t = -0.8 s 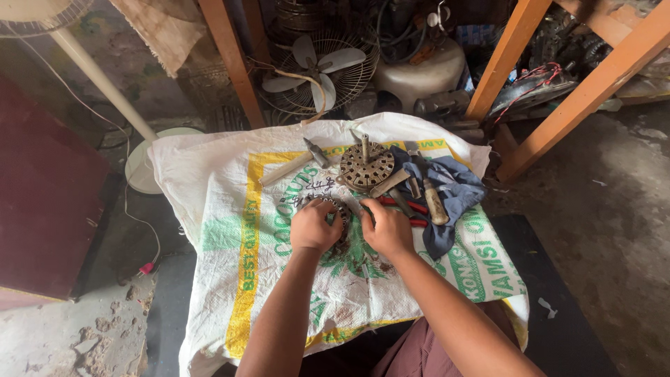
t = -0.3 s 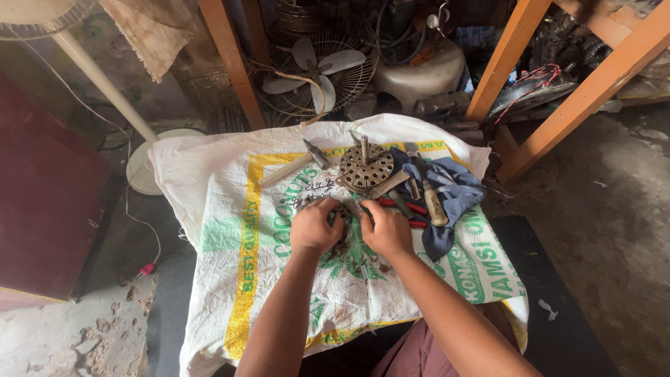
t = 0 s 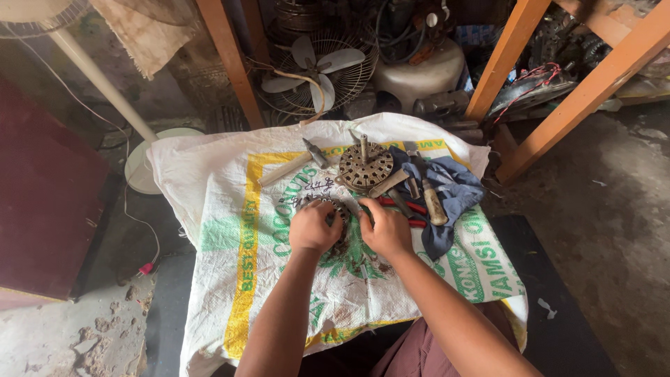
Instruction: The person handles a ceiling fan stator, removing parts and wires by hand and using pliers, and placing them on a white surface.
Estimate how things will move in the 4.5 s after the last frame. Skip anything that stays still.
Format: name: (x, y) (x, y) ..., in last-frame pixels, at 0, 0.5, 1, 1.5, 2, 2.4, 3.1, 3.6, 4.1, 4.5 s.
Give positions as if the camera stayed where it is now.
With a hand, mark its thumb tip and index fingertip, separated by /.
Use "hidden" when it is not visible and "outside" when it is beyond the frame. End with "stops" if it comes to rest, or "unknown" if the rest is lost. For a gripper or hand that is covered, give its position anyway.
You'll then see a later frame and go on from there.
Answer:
flat metal blade tool: (356, 209) (347, 208) (346, 206) (339, 202) (337, 199) (336, 201) (337, 198) (338, 199) (340, 199) (342, 202)
left hand: (338, 215)/(332, 213) (326, 206)/(311, 191) (325, 212)/(314, 198) (324, 213)/(315, 200) (322, 214)/(315, 200) (322, 215)/(314, 200) (321, 216)/(315, 199) (324, 217)/(320, 197) (324, 207)/(318, 196) (326, 206)/(320, 196)
right hand: (362, 213)/(362, 202) (358, 217)/(352, 201) (359, 220)/(354, 204) (349, 211)/(346, 201) (345, 204)/(340, 193) (343, 203)/(339, 193) (345, 204)/(343, 192) (348, 207)/(345, 195) stops

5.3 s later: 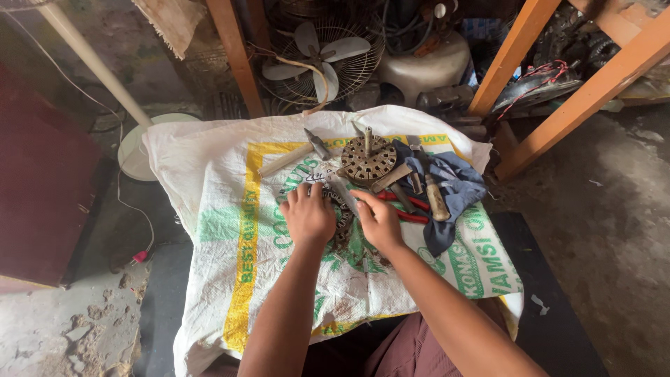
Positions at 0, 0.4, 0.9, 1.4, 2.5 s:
flat metal blade tool: (345, 197) (350, 202) (342, 199) (367, 199) (385, 184)
left hand: (327, 199)/(321, 184) (332, 200)/(338, 176) (326, 196)/(322, 182) (332, 196)/(331, 190) (326, 203)/(324, 187)
right hand: (358, 202)/(353, 189) (347, 218)/(354, 187) (349, 212)/(348, 197) (361, 200)/(359, 192) (364, 196)/(376, 192)

